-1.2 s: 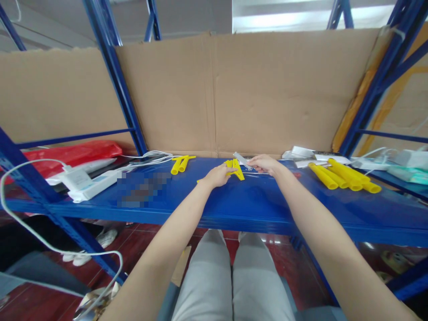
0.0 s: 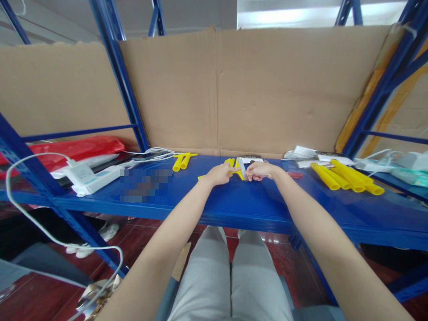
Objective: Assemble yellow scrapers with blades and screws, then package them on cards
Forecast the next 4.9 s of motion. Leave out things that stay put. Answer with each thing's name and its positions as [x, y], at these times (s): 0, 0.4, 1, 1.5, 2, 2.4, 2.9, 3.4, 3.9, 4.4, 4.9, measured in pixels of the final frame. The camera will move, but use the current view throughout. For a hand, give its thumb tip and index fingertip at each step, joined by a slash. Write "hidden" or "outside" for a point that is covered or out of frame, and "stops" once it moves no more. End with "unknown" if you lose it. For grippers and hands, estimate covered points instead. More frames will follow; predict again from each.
yellow T-shaped scraper handle: [231, 172] [232, 173] [233, 174] [236, 175] [233, 174] [230, 173] [229, 172] [203, 174] [199, 177] stops
metal scraper blade: [242, 169] [242, 169] [245, 171] [248, 175] [243, 172] [238, 170] [237, 170] [218, 160] [217, 164] stops
left hand: [230, 174]/[239, 169] [231, 175]/[240, 169] [233, 177]/[242, 171] [237, 178]/[248, 173] [234, 175]/[243, 170] [229, 174]/[239, 170] [228, 173]/[237, 169] [216, 169]/[219, 162] [212, 168]/[214, 166] stops
right hand: [246, 176]/[247, 177] [247, 177]/[249, 179] [242, 173]/[246, 170] [244, 169]/[246, 168] [256, 160]/[255, 161] [270, 161]/[267, 160] [275, 163]/[278, 162] [253, 161]/[252, 160] [230, 168]/[231, 169] [232, 167]/[230, 166] [233, 166]/[231, 166]

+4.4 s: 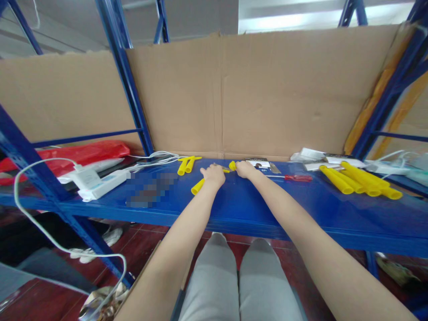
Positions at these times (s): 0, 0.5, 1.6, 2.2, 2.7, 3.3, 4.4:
yellow T-shaped scraper handle: [205, 180] [205, 180] [227, 177] stops
metal scraper blade: [223, 168] [224, 168] [240, 173] [243, 177] stops
yellow plastic clamp plate: [233, 166] [234, 166] [249, 151] [254, 160] [252, 172] [249, 173] [243, 175]
left hand: [218, 171]/[220, 168] [219, 172]/[221, 169] [232, 177]/[241, 172] [235, 182]/[244, 179] [234, 181]/[244, 181] [234, 182]/[244, 180] [234, 183]/[236, 177]
right hand: [238, 170]/[235, 170] [238, 169]/[236, 169] [255, 147]/[253, 141] [256, 156]/[258, 147] [246, 168]/[247, 166] [246, 171]/[245, 169] [243, 172]/[241, 170]

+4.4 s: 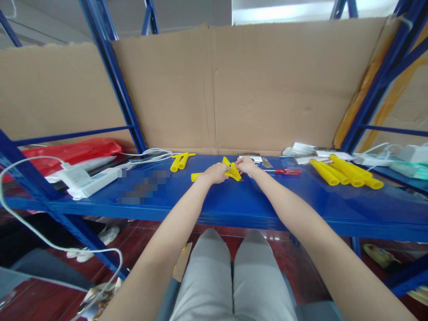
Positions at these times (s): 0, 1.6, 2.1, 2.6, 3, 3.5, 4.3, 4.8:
metal scraper blade: [236, 175] hidden hidden [247, 179] [245, 179] [243, 177] [245, 179] [246, 180]
yellow plastic clamp plate: [235, 170] [240, 166] [241, 166] [244, 173] [241, 172] [238, 171] [241, 174] [242, 174]
left hand: [227, 178]/[229, 172] [231, 169]/[239, 165] [231, 172]/[241, 167] [234, 174]/[244, 173] [236, 176]/[245, 173] [232, 175]/[240, 171] [233, 178]/[241, 173] [234, 178]/[242, 174]
right hand: [235, 167]/[233, 165] [235, 163]/[236, 163] [240, 163]/[238, 164] [236, 162]/[238, 162] [235, 164]/[238, 164] [253, 164]/[250, 165] [251, 166]/[248, 165] [251, 167]/[248, 169]

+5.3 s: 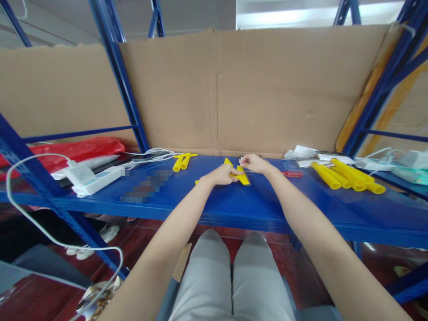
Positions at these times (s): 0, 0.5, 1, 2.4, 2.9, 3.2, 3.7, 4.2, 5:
yellow T-shaped scraper handle: [225, 175] [224, 175] [224, 175] [224, 174] [225, 173] [223, 173] [223, 173] [215, 172] [222, 177]
yellow plastic clamp plate: [243, 176] [242, 176] [242, 176] [242, 176] [242, 174] [240, 172] [239, 172] [238, 162] [225, 158]
left hand: [236, 180]/[243, 176] [234, 180]/[242, 176] [235, 180]/[243, 176] [235, 181]/[244, 175] [234, 178]/[241, 174] [233, 176]/[239, 173] [233, 175]/[238, 169] [231, 167]/[239, 160] [228, 161]/[229, 159]
right hand: [242, 164]/[240, 166] [245, 167]/[238, 169] [247, 167]/[236, 169] [246, 169]/[239, 171] [245, 163]/[243, 163] [237, 169]/[237, 170] [238, 171]/[233, 170] [241, 156]/[240, 162] [261, 167]/[255, 165]

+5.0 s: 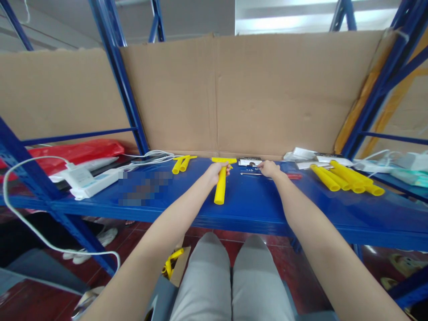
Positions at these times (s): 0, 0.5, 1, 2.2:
yellow plastic clamp plate: [225, 160] [233, 169] stops
left hand: [228, 163]/[228, 161] [238, 168]/[238, 170] [239, 165]/[240, 165] [238, 173]/[239, 172]

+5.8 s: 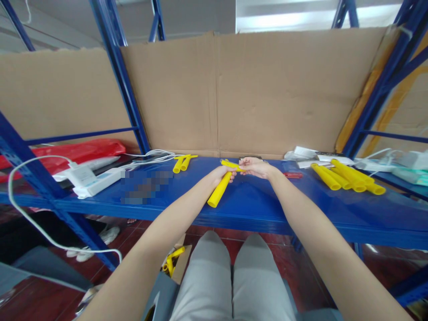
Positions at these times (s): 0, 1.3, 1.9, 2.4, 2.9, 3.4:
red-handled screwdriver: [289, 175] [289, 175] [282, 174] [282, 171] [282, 168] [280, 168]
right hand: [238, 170]/[240, 163] [282, 169]/[285, 168] [275, 174]/[280, 176] unknown

